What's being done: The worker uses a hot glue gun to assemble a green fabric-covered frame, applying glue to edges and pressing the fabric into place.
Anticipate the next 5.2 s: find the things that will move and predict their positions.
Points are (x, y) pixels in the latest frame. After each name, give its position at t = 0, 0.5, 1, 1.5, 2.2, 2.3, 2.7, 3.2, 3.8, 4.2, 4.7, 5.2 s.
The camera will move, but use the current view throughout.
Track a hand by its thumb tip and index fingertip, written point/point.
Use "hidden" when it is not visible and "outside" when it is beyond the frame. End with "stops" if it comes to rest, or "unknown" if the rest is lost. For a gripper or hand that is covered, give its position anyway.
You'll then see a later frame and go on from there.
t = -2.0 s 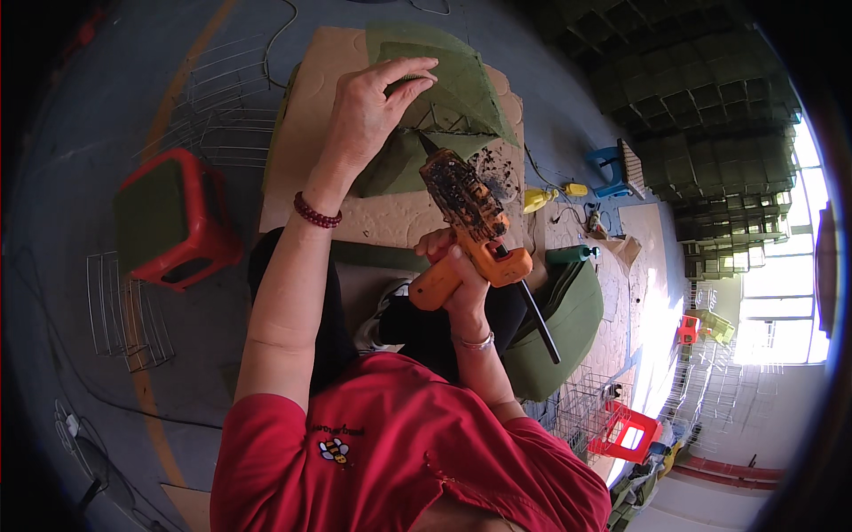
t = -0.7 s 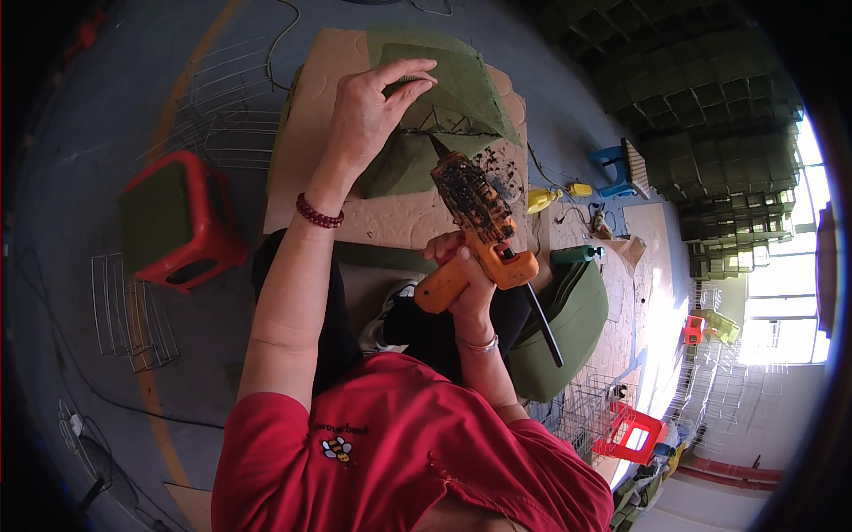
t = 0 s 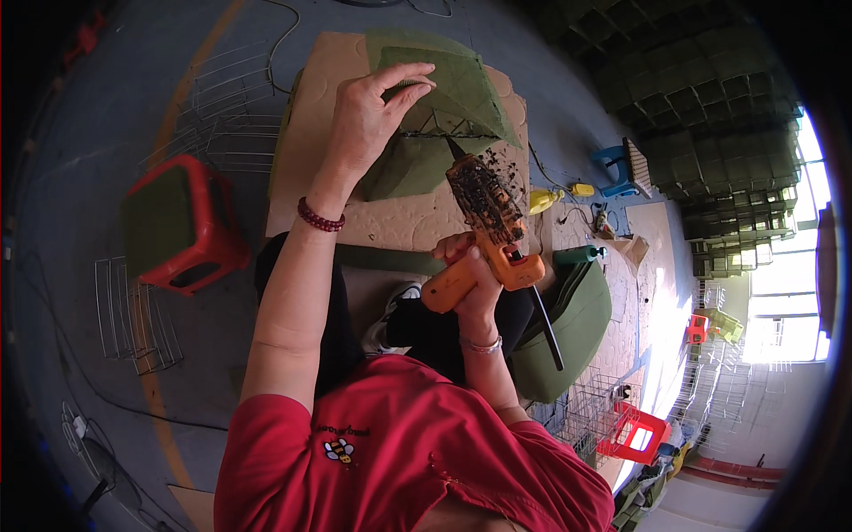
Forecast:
orange hot glue gun: (497, 239) (489, 237) (498, 240) (505, 238) (511, 239) (513, 239) (521, 238) (524, 240) (507, 239) (471, 237) (473, 241) (523, 248)
right hand: (469, 252)/(457, 244) (461, 252)/(454, 240) (471, 252)/(463, 238) (479, 249)/(470, 240) (488, 245)/(478, 237) (488, 245)/(480, 238) (496, 243)/(489, 236) (502, 241)/(494, 236) (480, 249)/(470, 242) (443, 251)/(432, 243) (446, 254)/(435, 249) (501, 255)/(495, 244)

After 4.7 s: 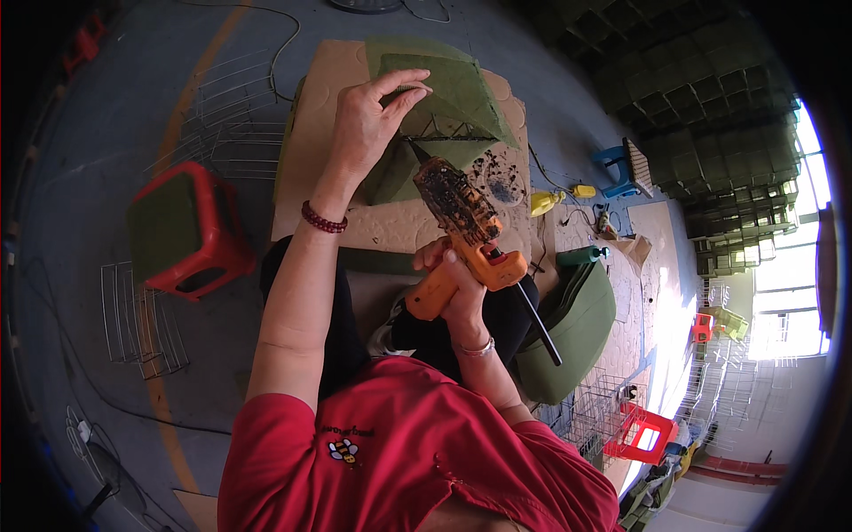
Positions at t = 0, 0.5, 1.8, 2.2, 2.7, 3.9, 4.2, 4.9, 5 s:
orange hot glue gun: (474, 241) (524, 248) (522, 194) (495, 166) (549, 187) (531, 178) (534, 162) (530, 178) (527, 187)
green fabric-covered frame: (431, 124) (429, 122) (429, 119) (413, 119) (430, 110) stops
left hand: (423, 91)/(425, 76) (404, 106)/(411, 86) (368, 56)/(367, 41) (360, 68)/(349, 65) (423, 164)/(435, 138) (422, 177)/(443, 164) stops
right hand: (448, 254)/(437, 249) (503, 255)/(497, 245) (529, 206)/(507, 182) (506, 168)/(488, 155) (547, 189)/(529, 177) (535, 183)/(514, 183) (537, 165)/(518, 166) (535, 183)/(515, 186) (531, 193)/(510, 197)

